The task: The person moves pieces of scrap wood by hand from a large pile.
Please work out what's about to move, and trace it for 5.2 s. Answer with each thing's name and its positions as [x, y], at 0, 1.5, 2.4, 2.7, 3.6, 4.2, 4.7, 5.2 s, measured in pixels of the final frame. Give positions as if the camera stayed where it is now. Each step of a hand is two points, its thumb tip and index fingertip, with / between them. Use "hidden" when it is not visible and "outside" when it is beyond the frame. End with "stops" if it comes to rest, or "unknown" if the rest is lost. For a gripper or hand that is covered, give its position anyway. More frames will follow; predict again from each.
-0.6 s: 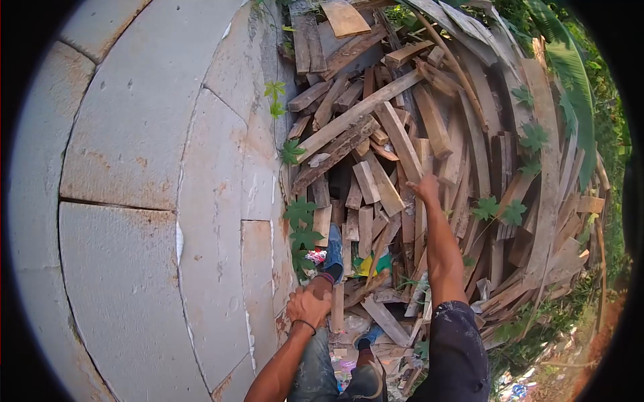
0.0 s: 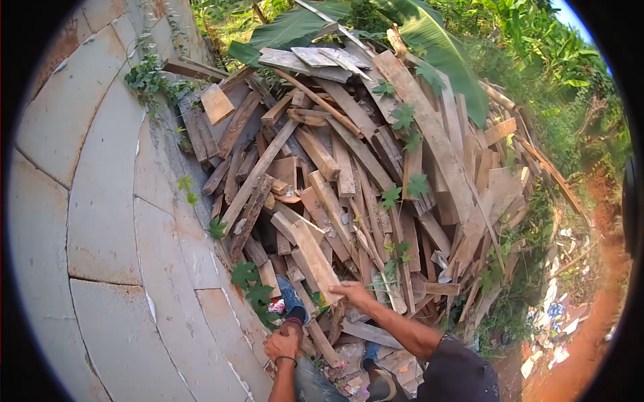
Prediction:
pair of short wood blocks: [289, 225] [284, 224] [361, 308] [543, 29] hidden hidden hidden hidden
short brown wood piece: [306, 268] [306, 268] [306, 268] [306, 268] [309, 273] [326, 267] hidden hidden
left hand: [290, 329]/[279, 332] [272, 329]/[264, 331] [288, 343]/[278, 344] [290, 345]/[280, 347] [274, 333]/[264, 334] [285, 341]/[274, 341] [290, 331]/[278, 332] [260, 317]/[254, 319]
right hand: [331, 289]/[331, 290] [283, 233]/[293, 210] [369, 303]/[360, 301] [595, 105]/[568, 101] [289, 264]/[295, 242] [330, 256]/[337, 240] [331, 160]/[334, 164] [224, 213]/[260, 219]

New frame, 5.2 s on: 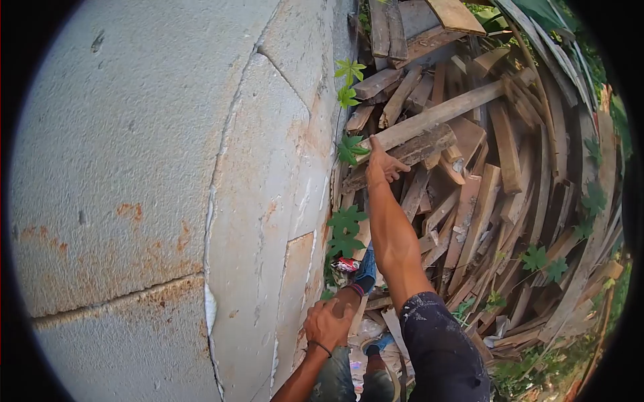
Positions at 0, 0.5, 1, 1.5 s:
long pale plank and rough dark plank: [428, 123] [471, 181] [512, 370] hidden
left hand: [347, 307]/[336, 300] [355, 329]/[340, 318] [366, 349]/[352, 342] [396, 365]/[389, 352]
right hand: [372, 138]/[410, 172] [452, 231]/[446, 228] outside unknown

